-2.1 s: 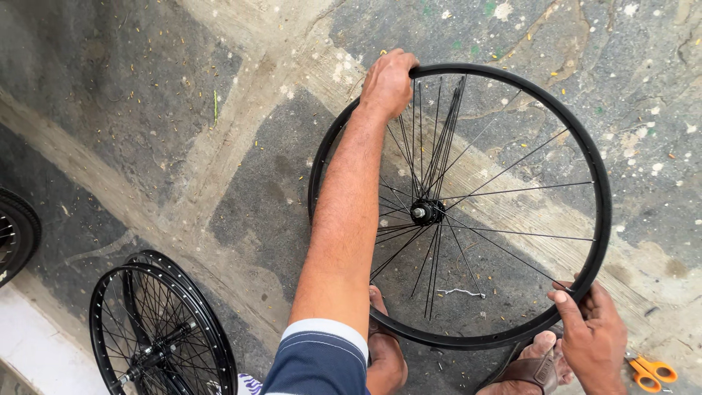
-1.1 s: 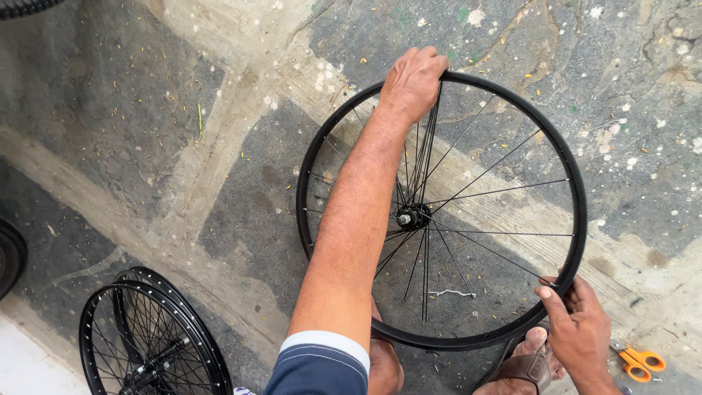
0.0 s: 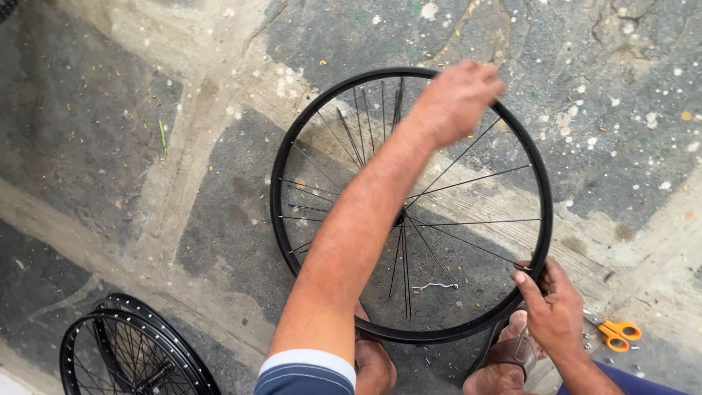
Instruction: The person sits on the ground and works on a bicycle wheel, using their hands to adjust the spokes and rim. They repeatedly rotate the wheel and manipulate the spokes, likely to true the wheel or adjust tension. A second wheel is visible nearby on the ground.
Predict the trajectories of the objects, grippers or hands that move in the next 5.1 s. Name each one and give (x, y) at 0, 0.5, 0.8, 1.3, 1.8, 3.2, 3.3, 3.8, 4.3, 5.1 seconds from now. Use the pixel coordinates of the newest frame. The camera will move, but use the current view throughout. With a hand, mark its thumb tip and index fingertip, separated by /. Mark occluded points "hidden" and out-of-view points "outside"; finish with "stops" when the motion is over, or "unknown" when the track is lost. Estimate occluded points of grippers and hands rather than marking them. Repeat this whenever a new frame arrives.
partly laced black bicycle wheel: (409, 208) (411, 210) (413, 203) (411, 232) (463, 250) (433, 256) (428, 247) (440, 244) (431, 245) (406, 246)
left hand: (483, 91)/(490, 89) (508, 109)/(506, 117) (499, 125)/(521, 120) (500, 338)/(502, 319) (506, 359)/(499, 336) (531, 301)/(532, 276) (538, 295)/(543, 272) (555, 317)/(553, 307) (462, 343)/(446, 326) (496, 275)/(463, 241)
right hand: (519, 275)/(527, 259) (521, 278)/(533, 258) (519, 274)/(532, 254) (517, 286)/(544, 263) (551, 364)/(536, 333) (539, 338)/(554, 304) (534, 335)/(553, 301) (516, 328)/(527, 310) (533, 327)/(559, 304) (512, 352)/(539, 319)

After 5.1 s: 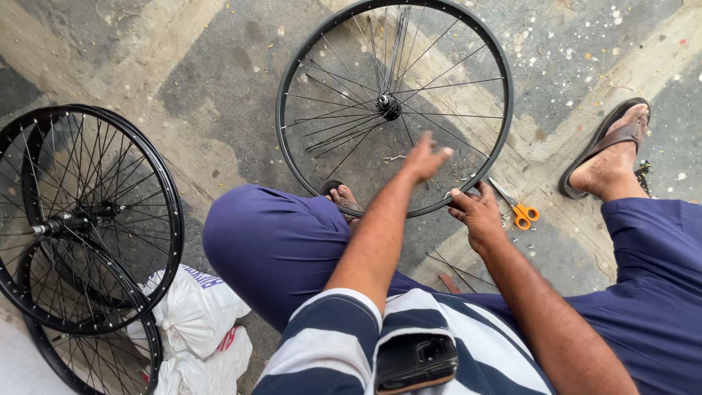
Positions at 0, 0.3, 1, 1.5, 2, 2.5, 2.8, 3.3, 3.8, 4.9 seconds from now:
partly laced black bicycle wheel: (393, 106) (398, 103) (394, 120) (397, 110) (397, 106) (394, 108) (387, 119) (393, 125) (395, 126) (403, 128)
left hand: (449, 152)/(426, 131) (428, 155)/(416, 142) (383, 148)/(377, 140) (437, 163)/(433, 167) (383, 105)/(381, 107) (382, 103)/(375, 104) (365, 113)/(364, 121) (348, 130)/(358, 139) (360, 126)/(365, 130) (452, 186)/(442, 184)
right hand: (455, 191)/(473, 181) (461, 187)/(474, 179) (450, 199)/(483, 182) (442, 217)/(442, 185) (435, 213)/(436, 198) (432, 214)/(433, 198) (436, 225)/(437, 212) (436, 228)/(442, 219) (440, 229)/(444, 216) (465, 230)/(464, 222)

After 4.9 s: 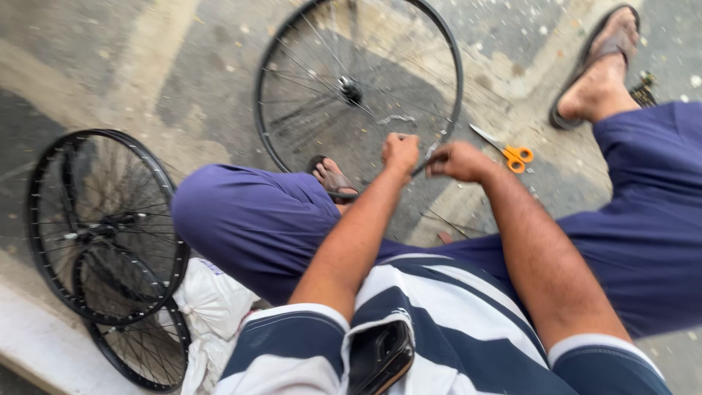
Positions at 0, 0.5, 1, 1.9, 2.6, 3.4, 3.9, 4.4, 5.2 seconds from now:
partly laced black bicycle wheel: (356, 92) (339, 95) (332, 93) (331, 98) (332, 96) (329, 98) (332, 96) (335, 99) (341, 90)
left hand: (415, 137)/(408, 138) (416, 145)/(413, 150) (420, 125)/(421, 129) (422, 114)/(427, 121) (424, 114)/(430, 123) (427, 123)/(427, 126) (428, 124)/(428, 127) (428, 123)/(424, 133) (429, 122)/(428, 128)
right hand: (429, 174)/(429, 167) (467, 155)/(472, 147) (468, 148)/(468, 147) (433, 125)/(440, 114) (432, 124)/(440, 119) (429, 130)/(429, 124) (429, 134)/(430, 124) (443, 139)/(445, 130) (435, 177)/(441, 180)

